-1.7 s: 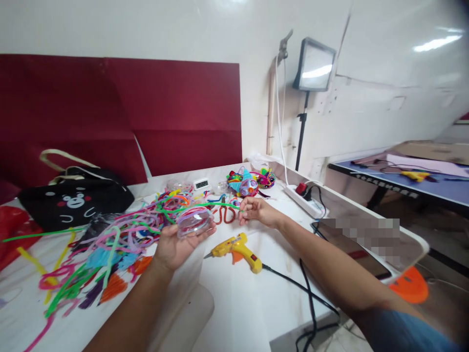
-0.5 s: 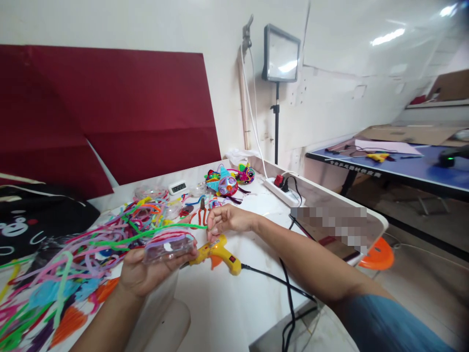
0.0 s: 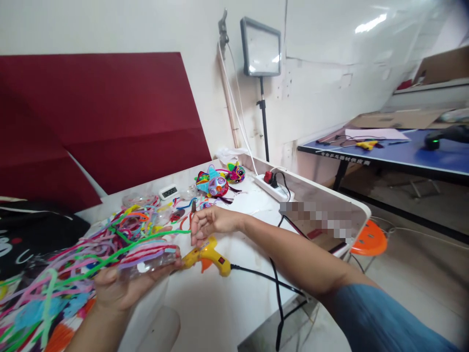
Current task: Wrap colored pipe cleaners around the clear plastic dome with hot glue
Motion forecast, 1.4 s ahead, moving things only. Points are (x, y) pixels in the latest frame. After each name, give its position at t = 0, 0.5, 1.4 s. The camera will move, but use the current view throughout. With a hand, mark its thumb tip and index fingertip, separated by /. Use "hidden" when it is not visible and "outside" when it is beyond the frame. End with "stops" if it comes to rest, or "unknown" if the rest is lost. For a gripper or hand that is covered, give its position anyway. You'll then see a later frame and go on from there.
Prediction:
clear plastic dome with pipe cleaner stripes: (149, 259) (156, 260) (127, 262)
green pipe cleaner: (136, 243) (127, 210) (105, 259)
left hand: (112, 269)/(160, 246) (119, 272)/(168, 227) (71, 280)/(147, 237)

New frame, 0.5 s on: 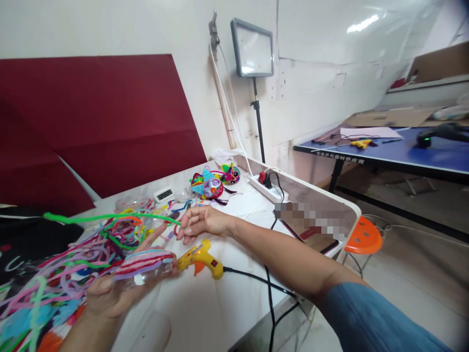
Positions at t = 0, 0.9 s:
clear plastic dome with pipe cleaner stripes: (145, 266) (114, 269)
green pipe cleaner: (114, 216) (91, 266)
left hand: (105, 280)/(159, 231) (53, 290)/(136, 242)
right hand: (183, 238)/(184, 228) (183, 252)/(182, 244)

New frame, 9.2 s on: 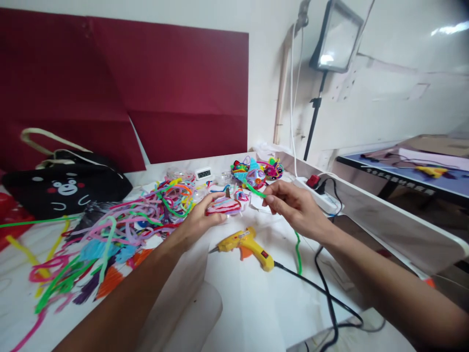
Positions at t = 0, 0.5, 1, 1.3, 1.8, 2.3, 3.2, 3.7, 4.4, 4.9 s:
clear plastic dome with pipe cleaner stripes: (224, 206) (210, 215) (211, 212) (214, 213) (216, 214) (214, 209) (203, 212) (180, 203) (197, 207) (203, 209)
green pipe cleaner: (282, 213) (282, 228) (280, 237) (279, 242) (276, 242) (286, 229) (303, 240) stops
yellow hot glue gun: (243, 243) (243, 243) (243, 243) (243, 243) (243, 243) (243, 243) (242, 243) (240, 239) (252, 126) (258, 132)
left hand: (225, 215)/(226, 195) (206, 214)/(209, 199) (208, 219)/(209, 203) (213, 218)/(213, 200) (215, 216)/(217, 204) (213, 215)/(213, 202) (205, 210)/(202, 201) (182, 201)/(177, 197) (199, 208)/(194, 203) (204, 212)/(201, 204)
right hand: (268, 198)/(265, 201) (263, 218)/(259, 216) (261, 224)/(258, 227) (259, 231)/(254, 230) (258, 231)/(252, 230) (266, 211)/(258, 212) (249, 255)/(258, 250) (253, 252)/(256, 248) (258, 152)/(258, 159) (268, 160)/(267, 155)

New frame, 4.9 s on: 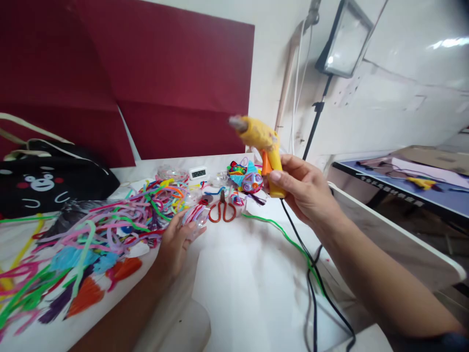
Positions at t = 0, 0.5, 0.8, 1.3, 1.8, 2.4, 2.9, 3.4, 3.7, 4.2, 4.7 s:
clear plastic dome with pipe cleaner stripes: (195, 217) (193, 218) (196, 219) (201, 219) (201, 221) (203, 223) stops
yellow hot glue gun: (262, 142) (256, 196) (251, 210) (250, 232) (248, 240) stops
left hand: (196, 221)/(193, 211) (194, 219)/(191, 211) (197, 221)/(194, 213) (205, 227)/(200, 213) (206, 228)/(200, 212) (210, 231)/(204, 213) stops
right hand: (272, 175)/(269, 166) (256, 218)/(264, 205) (249, 231)/(253, 219) (244, 246)/(245, 235) (249, 250)/(255, 249) (250, 250)/(248, 246) (250, 251)/(252, 250) (251, 252)/(254, 256) (252, 250)/(252, 251) (252, 253)/(251, 252) (254, 252)/(256, 257)

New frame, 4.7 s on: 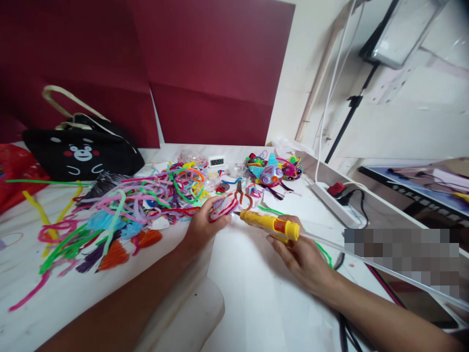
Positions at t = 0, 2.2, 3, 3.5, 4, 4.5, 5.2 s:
right hand: (274, 240)/(275, 245) (275, 239)/(275, 244) (276, 235)/(276, 236) (276, 236)/(275, 236) (277, 233)/(278, 236) stops

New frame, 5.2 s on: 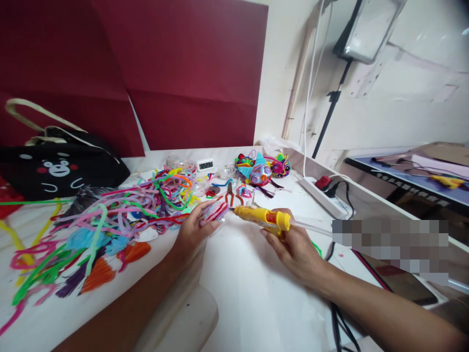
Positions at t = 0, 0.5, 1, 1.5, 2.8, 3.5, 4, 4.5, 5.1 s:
clear plastic dome with pipe cleaner stripes: (213, 211) (213, 212) (213, 212) (199, 203) (210, 209) (212, 211) stops
green pipe cleaner: (317, 248) (317, 248) (317, 248) (317, 248) (229, 208) (226, 218) (228, 220) (228, 220) (225, 222)
yellow hot glue gun: (264, 218) (264, 216) (265, 212) (242, 247) (239, 257) stops
left hand: (220, 219)/(215, 202) (219, 218)/(215, 202) (215, 216)/(213, 201) (201, 206)/(197, 195) (214, 217)/(210, 199) (218, 221)/(213, 200) (218, 223)/(214, 200) stops
right hand: (266, 233)/(269, 236) (268, 232)/(270, 236) (265, 227)/(270, 226) (244, 261)/(249, 259) (234, 210)/(233, 211) (233, 219)/(233, 221) stops

